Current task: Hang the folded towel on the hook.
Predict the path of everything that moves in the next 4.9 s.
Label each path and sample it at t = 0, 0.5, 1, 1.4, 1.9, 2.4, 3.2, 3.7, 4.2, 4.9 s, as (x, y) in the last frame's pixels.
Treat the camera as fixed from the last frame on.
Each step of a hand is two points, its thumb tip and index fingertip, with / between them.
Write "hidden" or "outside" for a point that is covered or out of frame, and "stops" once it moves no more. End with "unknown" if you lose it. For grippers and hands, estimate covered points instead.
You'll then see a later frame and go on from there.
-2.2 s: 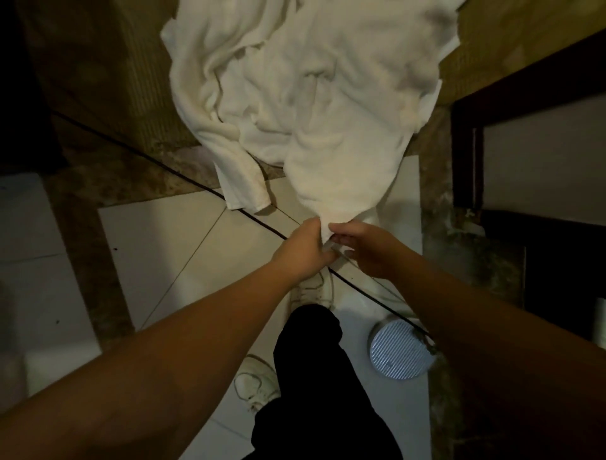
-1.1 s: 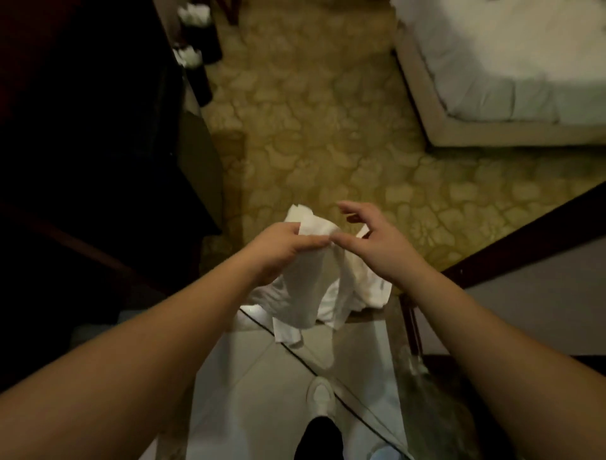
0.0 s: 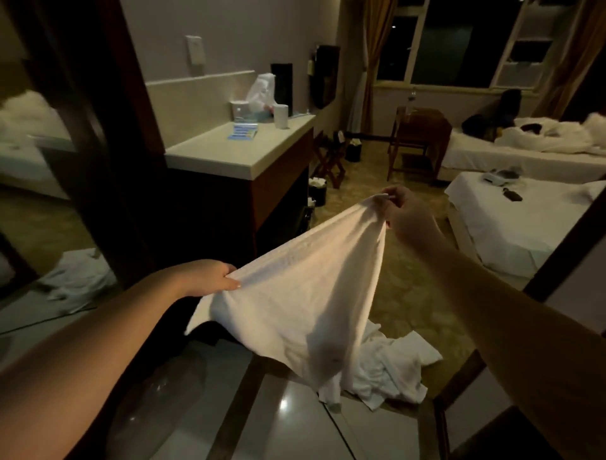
white towel with flower logo: (308, 299) (274, 436) hidden hidden hidden hidden hidden hidden hidden hidden
left hand: (242, 283)/(241, 282) (67, 450)/(54, 444) unknown
right hand: (380, 198)/(375, 198) (365, 249)/(357, 254) outside unknown

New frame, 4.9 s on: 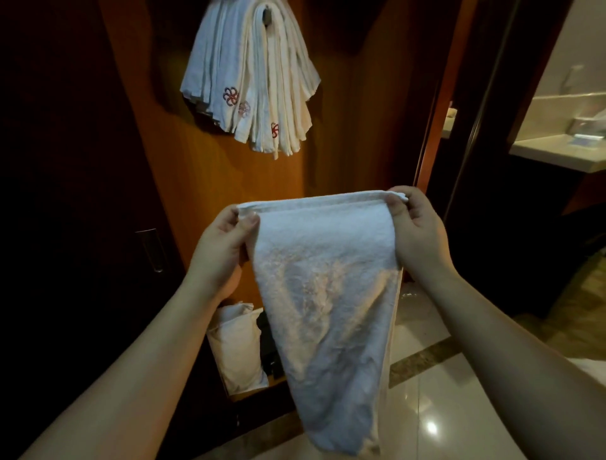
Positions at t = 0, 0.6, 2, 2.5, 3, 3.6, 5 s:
white towel with flower logo: (327, 313) (306, 311) (304, 371) (311, 356) (317, 333) (331, 319) (321, 331)
left hand: (255, 209)/(258, 207) (249, 187)/(252, 186) (303, 298)/(307, 300) (304, 286)/(308, 268) (299, 271)/(289, 245) (326, 292)/(333, 277) (276, 200)/(288, 212)
right hand: (389, 191)/(382, 193) (389, 205)/(365, 205) (313, 298)/(299, 295) (317, 284)/(286, 297) (336, 255)/(313, 267) (351, 162)/(314, 183) (338, 314)/(311, 307)

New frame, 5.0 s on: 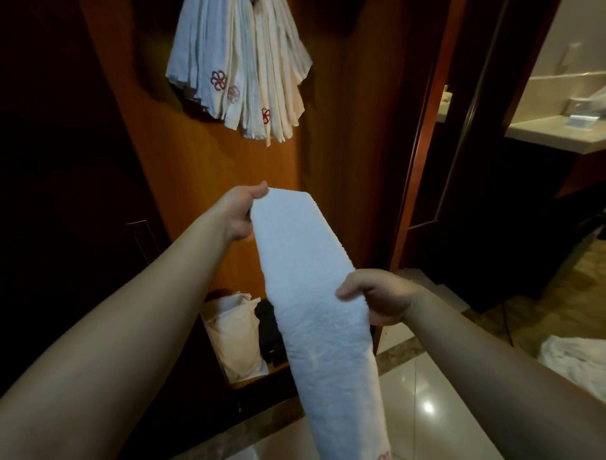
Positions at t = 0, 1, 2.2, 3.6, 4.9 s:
white towel with flower logo: (317, 318) (331, 257) (282, 121) outside outside
left hand: (268, 187)/(281, 199) (325, 297)/(328, 278) (304, 145)/(305, 156) outside outside
right hand: (334, 300)/(306, 295) (343, 167)/(324, 175) (298, 70)/(298, 76) outside outside

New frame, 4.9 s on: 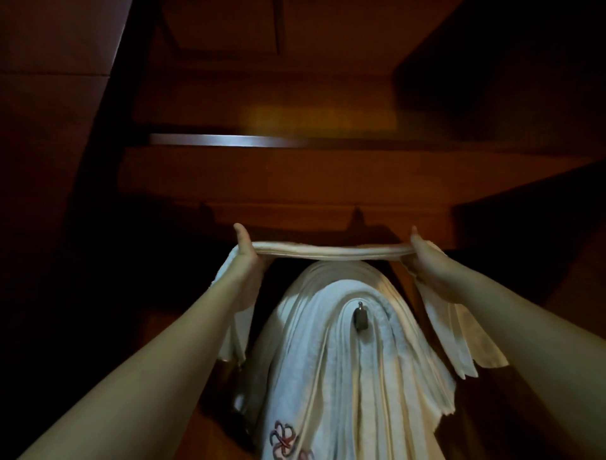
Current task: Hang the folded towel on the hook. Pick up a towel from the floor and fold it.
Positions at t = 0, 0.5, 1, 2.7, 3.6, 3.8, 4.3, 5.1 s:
white towel with flower logo: (331, 251) (338, 256) (336, 256) (325, 299) stops
left hand: (240, 222)/(283, 249) (262, 233)/(284, 253) (260, 251)/(286, 270) outside unknown
right hand: (408, 226)/(398, 244) (404, 230)/(399, 251) (394, 244)/(382, 255) unknown

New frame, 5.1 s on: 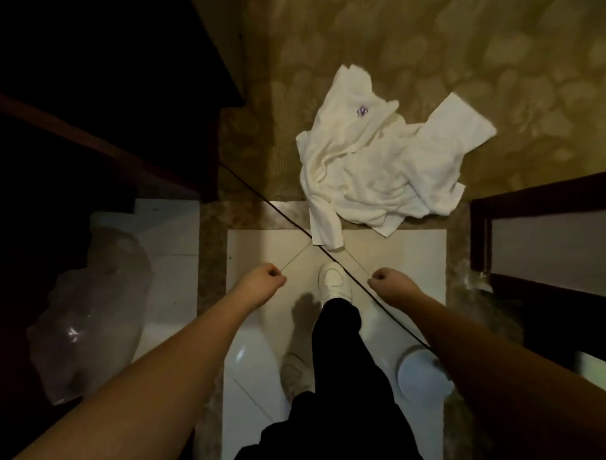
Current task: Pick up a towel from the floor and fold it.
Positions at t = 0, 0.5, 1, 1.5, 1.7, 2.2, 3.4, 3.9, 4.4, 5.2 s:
white towel with dark logo: (336, 138) (336, 138) (319, 171) (334, 144) (340, 122) (265, 120) hidden hidden hidden hidden
left hand: (285, 277)/(282, 283) (315, 243)/(309, 246) (315, 242)/(317, 242) (302, 201)/(304, 196) (290, 165)/(282, 162) unknown
right hand: (367, 282)/(373, 281) (329, 244)/(343, 235) (345, 233)/(344, 233) (332, 202)/(333, 189) (356, 165)/(356, 162) unknown

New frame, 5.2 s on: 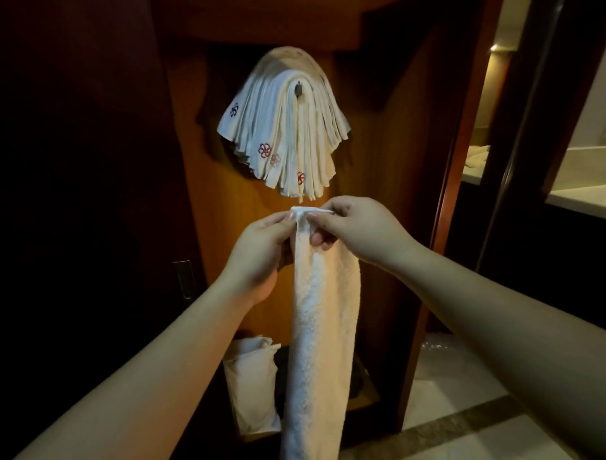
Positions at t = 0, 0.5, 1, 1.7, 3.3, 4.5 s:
white towel with dark logo: (322, 332) (322, 326) (348, 333) (366, 351) (343, 398) (368, 378)
left hand: (295, 214)/(314, 217) (307, 201)/(317, 198) (292, 205)/(308, 206) (291, 225)/(307, 232) (325, 323)/(332, 328) (353, 264)/(347, 240)
right hand: (307, 211)/(309, 225) (373, 266)/(379, 267) (403, 220)/(409, 207) (404, 254)/(380, 244) (361, 322)/(346, 336) (381, 276)/(354, 267)

